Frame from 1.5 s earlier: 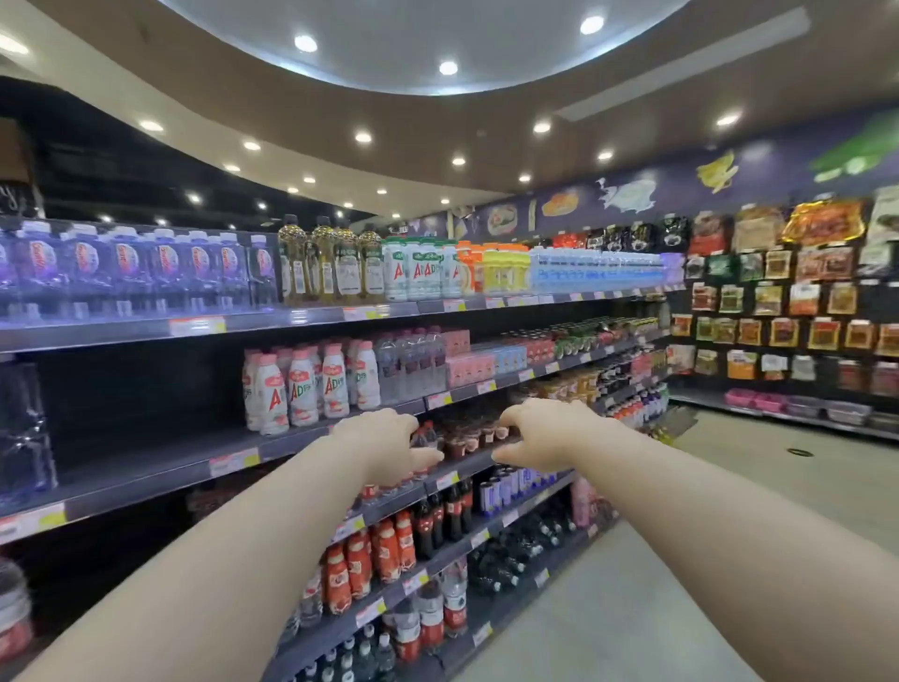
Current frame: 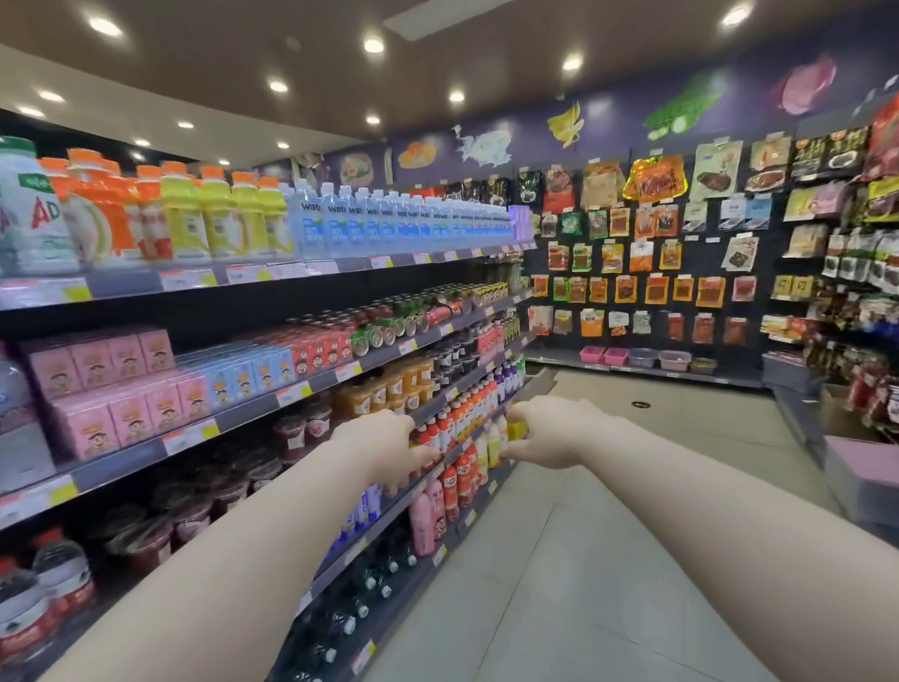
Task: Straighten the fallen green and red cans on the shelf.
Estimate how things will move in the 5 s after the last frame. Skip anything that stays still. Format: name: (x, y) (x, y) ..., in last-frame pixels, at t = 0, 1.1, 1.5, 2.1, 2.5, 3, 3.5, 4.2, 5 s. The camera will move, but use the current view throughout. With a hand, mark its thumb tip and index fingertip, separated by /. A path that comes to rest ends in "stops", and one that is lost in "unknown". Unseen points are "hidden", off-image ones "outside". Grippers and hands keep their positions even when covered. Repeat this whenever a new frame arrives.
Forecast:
left hand: (441, 444)/(411, 429) (443, 344)/(425, 343) (424, 337)/(407, 336) (388, 335)/(371, 332) (367, 343)/(353, 333) (365, 335)/(354, 331) (370, 335)/(351, 323) (381, 330)/(364, 318) (385, 325)/(374, 317)
right hand: (492, 447)/(508, 424) (465, 341)/(464, 332) (441, 332)/(436, 324) (405, 333)/(394, 329) (373, 335)/(358, 327) (367, 327)/(358, 329) (372, 330)/(350, 321) (382, 326)/(368, 326) (397, 328)/(381, 322)

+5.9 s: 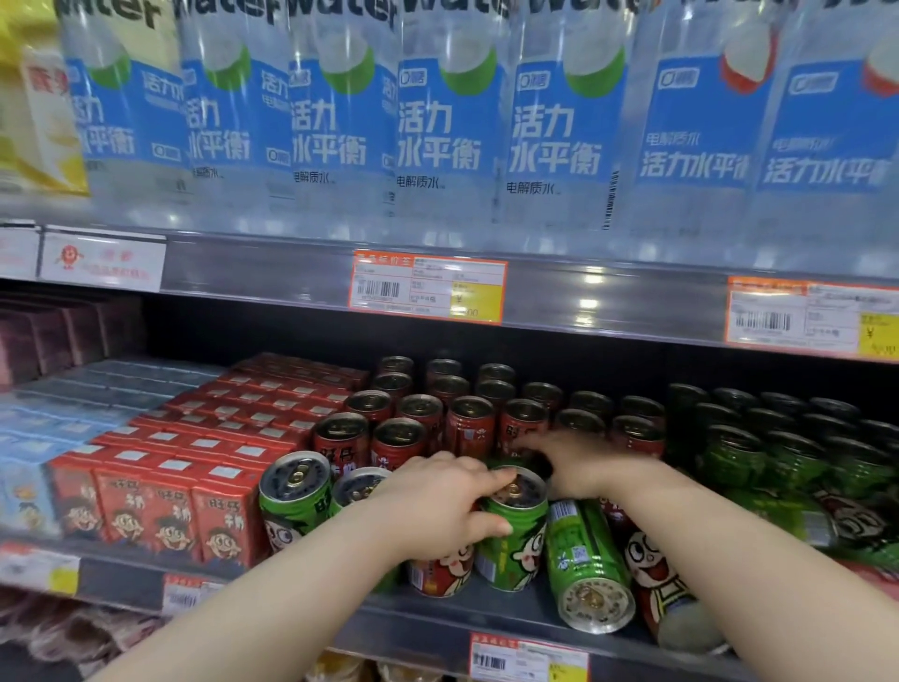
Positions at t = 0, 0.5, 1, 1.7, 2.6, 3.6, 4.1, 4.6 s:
green milk can: (511, 529) (515, 533) (512, 533) (504, 501) stops
green milk can: (523, 461) (510, 461) (495, 447) stops
red milk can: (605, 493) (605, 493) (605, 493) hidden (622, 493) (596, 455) stops
red milk can: (667, 591) (667, 591) (667, 591) (667, 591) (667, 591) (667, 591) (670, 590) (659, 537)
left hand: (511, 518)/(520, 458) (512, 522)/(520, 462) (513, 522)/(521, 459) (548, 580)/(547, 452) (607, 570)/(585, 469) (610, 570)/(586, 467) (650, 590)/(615, 451) (649, 590)/(615, 461)
right hand: (528, 489)/(503, 438) (521, 492)/(506, 442) (518, 448)/(506, 432) (578, 520)/(568, 503) (657, 504)/(606, 464) (589, 495)/(573, 427) (624, 557)/(629, 496) (661, 557)/(689, 537)

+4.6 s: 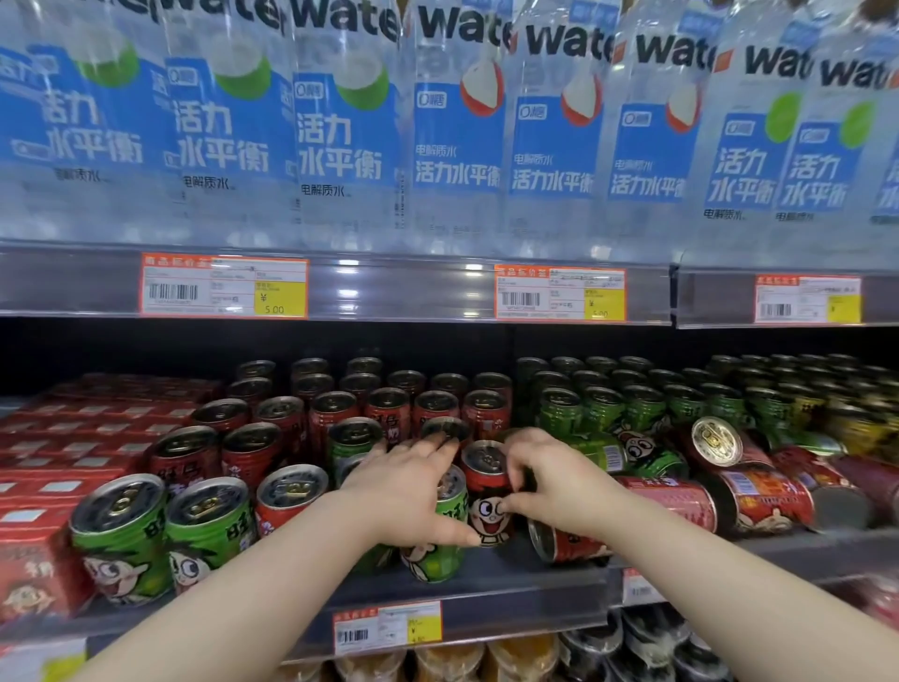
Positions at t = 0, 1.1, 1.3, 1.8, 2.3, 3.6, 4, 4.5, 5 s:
green milk can: (438, 527) (432, 499) stops
red milk can: (487, 488) (510, 507) (513, 507) (518, 507) (514, 478) stops
red milk can: (566, 540) (566, 540) (566, 540) (566, 540) (563, 502) (551, 519) (553, 520) (554, 518) (556, 530)
green milk can: (597, 454) (597, 454) (597, 454) (597, 454) (597, 454) (580, 461) (582, 444) (577, 443) (587, 429)
left hand: (482, 534)/(460, 431) (538, 503)/(504, 432) (537, 503)/(502, 434) (543, 499)/(512, 430) (541, 450)/(530, 430) (587, 474)/(557, 425) (586, 475)/(556, 425) (587, 474)/(555, 426) (623, 491)/(584, 422)
right hand: (495, 505)/(512, 484) (526, 483)/(500, 434) (520, 437)/(513, 435) (544, 448)/(547, 435) (571, 542)/(539, 451) (601, 476)/(575, 434) (589, 461)/(567, 404) (574, 440)/(563, 399) (685, 544)/(611, 456)

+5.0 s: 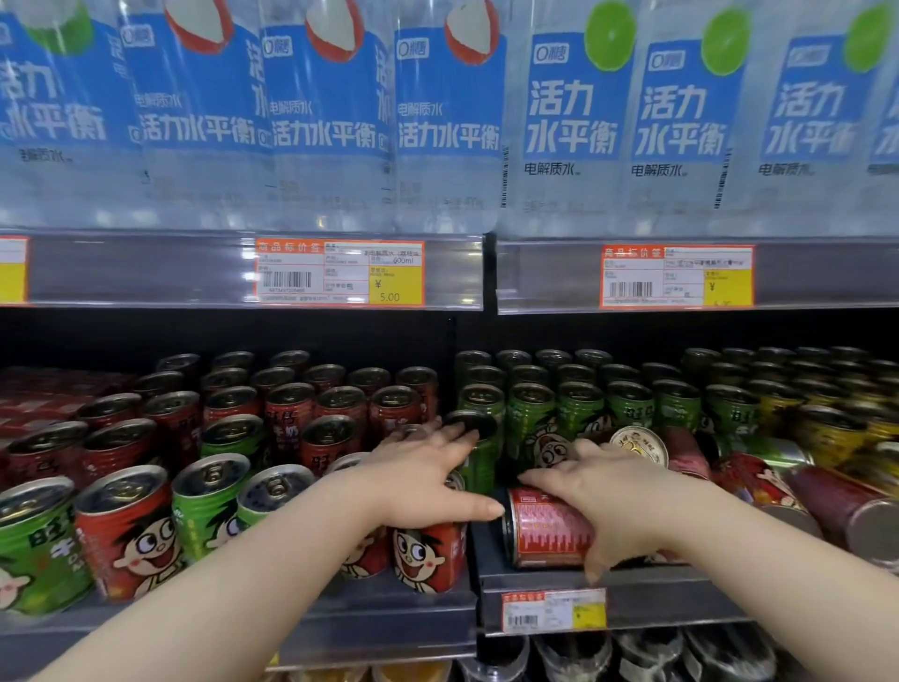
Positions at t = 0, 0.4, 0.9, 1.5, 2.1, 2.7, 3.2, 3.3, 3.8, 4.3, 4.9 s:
red milk can: (428, 546) (423, 509) stops
red milk can: (551, 529) (523, 492) (504, 510) (504, 517) (490, 486) stops
green milk can: (551, 450) (551, 450) (551, 450) (552, 460) (559, 481) (551, 470) hidden hidden hidden hidden (532, 447)
red milk can: (653, 450) (653, 450) (653, 450) (653, 450) (607, 482) (598, 469) (603, 469) (603, 470) (600, 433) stops
red milk can: (684, 525) (684, 525) (684, 525) (684, 525) (684, 525) (684, 525) (675, 528) (675, 526) (611, 508) (585, 513) (576, 540)
red milk can: hidden hidden hidden hidden hidden hidden (714, 449) (714, 449) (714, 449) (688, 479) (673, 455)
left hand: (498, 505)/(482, 424) (499, 511)/(485, 425) (536, 484)/(508, 419) (536, 501)/(516, 424) (570, 498)/(551, 414) (569, 507)/(550, 421) (604, 519)/(595, 427) (605, 522)/(596, 426) (612, 540)/(595, 427) (625, 524)/(595, 427) (695, 500)/(640, 427)
right hand: (577, 568)/(512, 462) (516, 510)/(516, 422) (577, 436)/(552, 405) (540, 428)/(536, 428) (572, 481)/(572, 440) (598, 411)/(594, 408) (703, 553)/(649, 467) (694, 552)/(649, 472) (590, 508)/(603, 454) (684, 467)/(683, 433) (650, 423)/(644, 426)

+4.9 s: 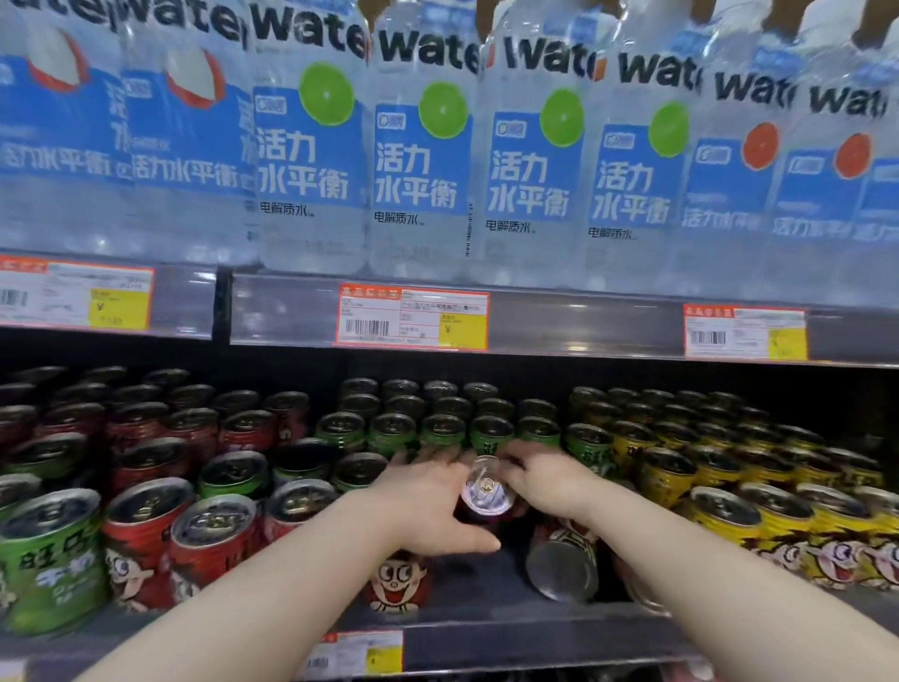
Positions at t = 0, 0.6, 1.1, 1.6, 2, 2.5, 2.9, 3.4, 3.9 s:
red milk can: (487, 492) (499, 522) (496, 515) (480, 529) hidden hidden hidden hidden hidden
red milk can: (562, 560) (569, 543) (556, 543) (536, 550) stops
green milk can: (612, 493) (612, 493) (612, 493) (612, 493) (585, 496) (562, 488) (569, 489) (588, 469) (601, 464)
left hand: (498, 539)/(476, 463) (518, 530)/(521, 451) (499, 513)/(495, 446) (496, 476)/(496, 444) (552, 516)/(520, 458) stops
right hand: (487, 459)/(491, 461) (587, 554)/(533, 483) (580, 556)/(523, 489) (509, 568)/(490, 469) (584, 494)/(594, 470) (597, 537)/(568, 458) (608, 514)/(580, 449) (604, 494)/(592, 431) (583, 514)/(573, 475)

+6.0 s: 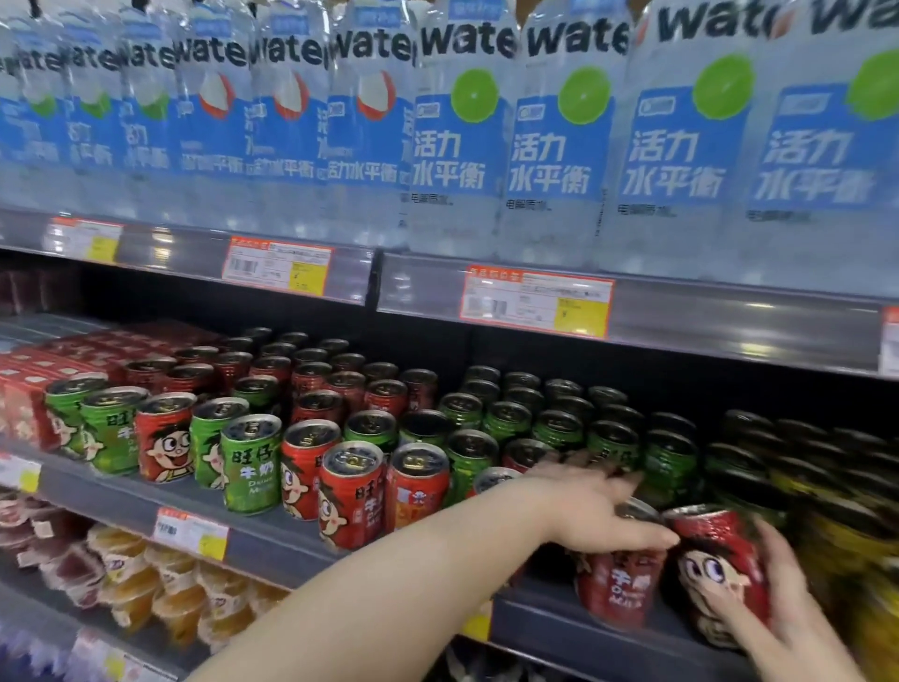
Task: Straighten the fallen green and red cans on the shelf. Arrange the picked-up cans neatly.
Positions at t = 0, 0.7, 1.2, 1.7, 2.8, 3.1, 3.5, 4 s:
red milk can: (496, 485) (496, 485) (504, 525) (513, 512) (145, 435) (136, 421) (120, 404) (133, 403)
red milk can: hidden (630, 567) (631, 561) hidden (243, 347) (217, 350) (214, 355) (231, 387)

